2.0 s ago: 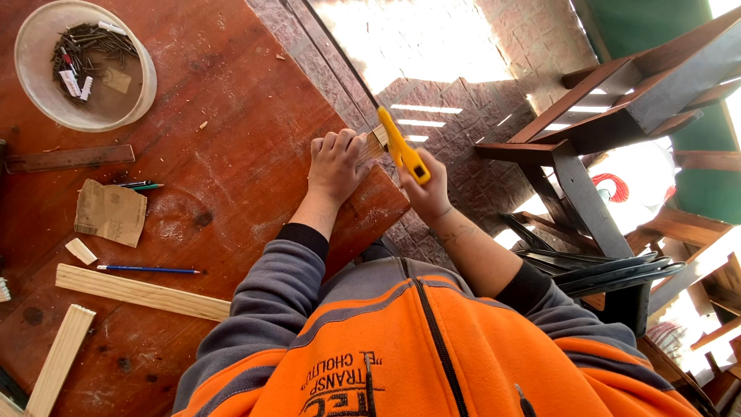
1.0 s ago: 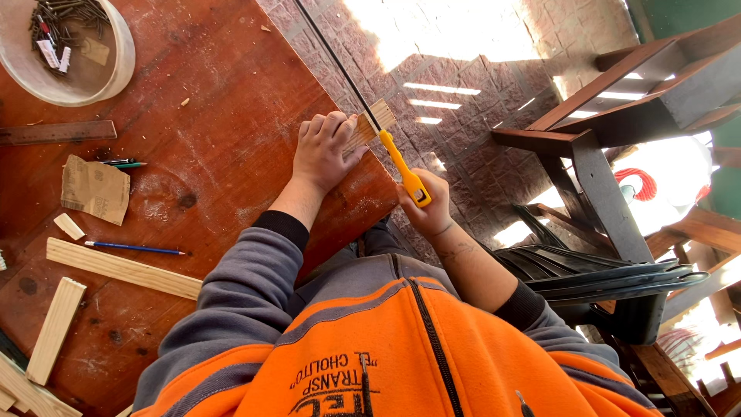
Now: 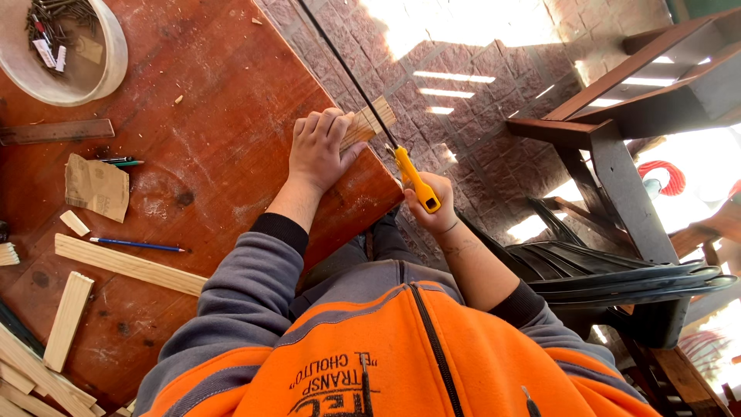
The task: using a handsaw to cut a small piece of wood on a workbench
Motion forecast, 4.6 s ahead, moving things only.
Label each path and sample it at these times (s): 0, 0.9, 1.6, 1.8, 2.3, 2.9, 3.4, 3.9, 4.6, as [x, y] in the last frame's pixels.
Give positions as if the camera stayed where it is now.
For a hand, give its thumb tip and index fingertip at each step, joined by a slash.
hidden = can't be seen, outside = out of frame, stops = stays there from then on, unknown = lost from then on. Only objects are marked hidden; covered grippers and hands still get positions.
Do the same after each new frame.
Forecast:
hacksaw with yellow handle: [399, 151] [423, 96] [375, 108] [383, 126] [428, 179] [417, 136] [367, 103] [361, 82] [344, 62]
left hand: [363, 144]/[349, 117] [351, 121]/[343, 116] [363, 143]/[348, 114] stops
right hand: [403, 187]/[410, 202] [435, 157]/[432, 172] [392, 173]/[401, 178] [394, 180]/[403, 189] [434, 223]/[438, 232] [439, 203]/[444, 217] [414, 179]/[415, 142] [408, 140]/[411, 112] [374, 131]/[380, 101]

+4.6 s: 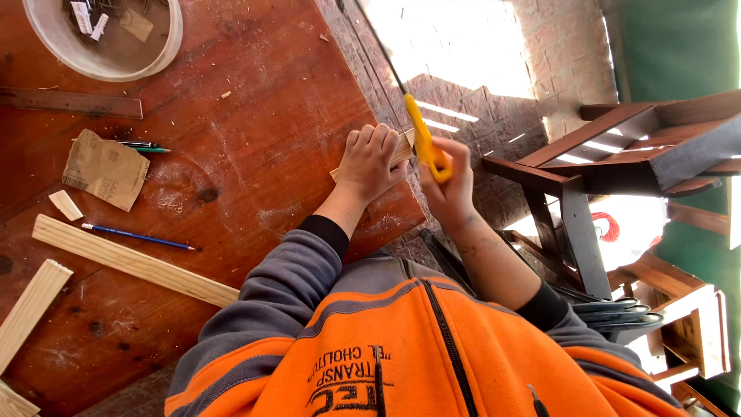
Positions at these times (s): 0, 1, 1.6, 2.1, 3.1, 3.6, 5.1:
hacksaw with yellow handle: [409, 98] [429, 223] [440, 211] [457, 194] [432, 176] [424, 159] [425, 153]
right hand: [423, 164]/[435, 139] [445, 264]/[453, 261] [458, 258]/[463, 256] [475, 247]/[477, 251] [434, 217]/[443, 224] [434, 200]/[435, 211] [430, 194]/[432, 209]

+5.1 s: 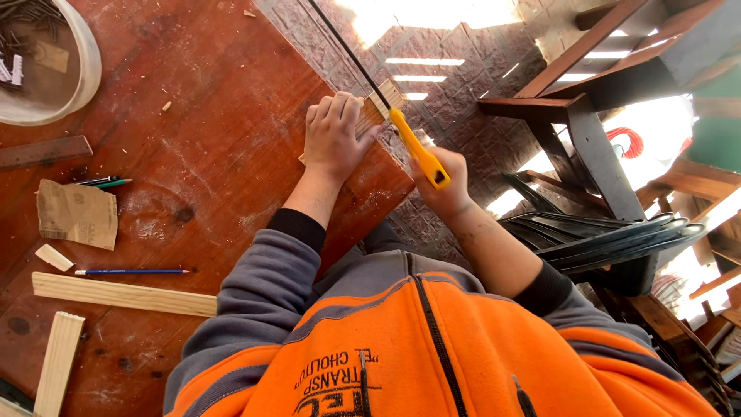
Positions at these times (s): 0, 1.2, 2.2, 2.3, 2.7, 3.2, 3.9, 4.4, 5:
hacksaw with yellow handle: [395, 114] [415, 158] [403, 136] [415, 136] [428, 151] [425, 155] [408, 122] [374, 86] [363, 55]
left hand: [380, 130]/[359, 106] [379, 133]/[361, 107] [376, 137]/[361, 109] [380, 138]/[364, 113] [377, 130]/[355, 107] [376, 130]/[355, 104] [378, 125]/[354, 106] [377, 127]/[355, 106] [358, 117]/[353, 116]
right hand: [411, 158]/[417, 173] [431, 196]/[440, 211] [415, 171]/[419, 183] [420, 175]/[422, 187] [443, 195]/[449, 203] [444, 201]/[453, 210] [455, 195]/[459, 154] [418, 151]/[422, 110] [400, 125]/[411, 92]

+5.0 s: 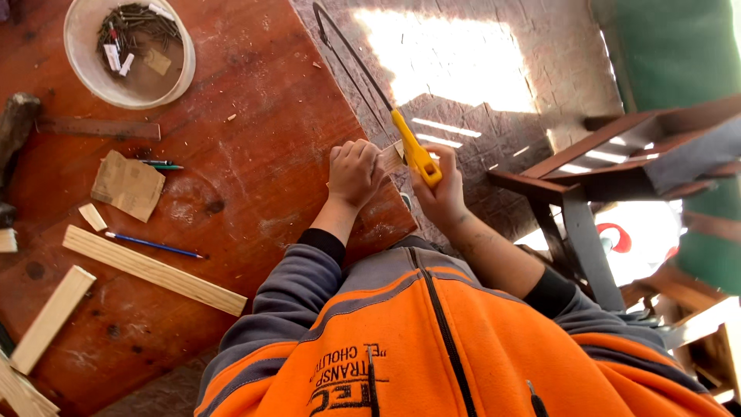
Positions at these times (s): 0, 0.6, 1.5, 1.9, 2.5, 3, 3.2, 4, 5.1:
hacksaw with yellow handle: [395, 114] [407, 119] [431, 206] [430, 204] [402, 143] [431, 199] [411, 151] [430, 173] [422, 177]
left hand: [380, 159]/[376, 158] [387, 176]/[381, 157] stops
right hand: [413, 173]/[427, 148] [424, 182]/[431, 166] [438, 250]/[444, 255] [441, 245]/[444, 250] [417, 192]/[420, 196] [436, 238]/[438, 241] [427, 202]/[432, 209] [433, 224]/[436, 230] [424, 209]/[427, 216]

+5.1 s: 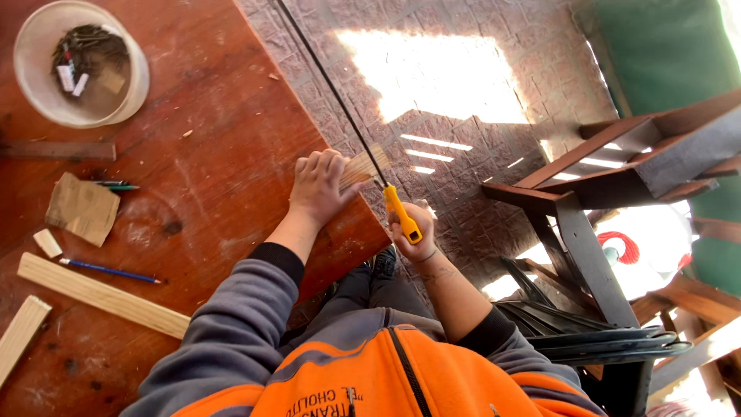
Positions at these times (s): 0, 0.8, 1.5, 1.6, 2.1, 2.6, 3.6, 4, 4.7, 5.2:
hacksaw with yellow handle: [389, 189] [429, 255] [395, 178] [392, 176] [371, 174] [395, 202] [346, 122] [358, 141] [385, 192] [359, 124]
right hand: [392, 223]/[397, 230] [431, 284]/[432, 287] [408, 231]/[416, 232] [401, 230]/[410, 230] [391, 228]/[403, 232] [436, 278]/[437, 248] [370, 187]/[380, 160] [382, 204]/[390, 197] [420, 256]/[421, 227] [389, 178]/[391, 155]

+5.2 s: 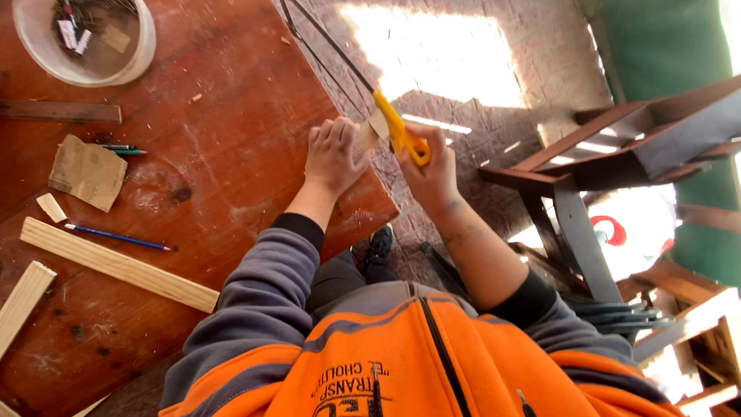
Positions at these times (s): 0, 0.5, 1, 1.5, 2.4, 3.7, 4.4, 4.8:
hacksaw with yellow handle: [377, 95] [396, 135] [404, 170] [421, 204] [395, 143] [398, 134] [388, 118] [385, 107]
right hand: [405, 150]/[409, 127] [409, 190]/[415, 189] [404, 204]/[405, 212] [429, 237]/[430, 244] [400, 191]/[404, 200] [403, 186]/[409, 193] [416, 177]/[417, 153] [416, 156]/[419, 138]

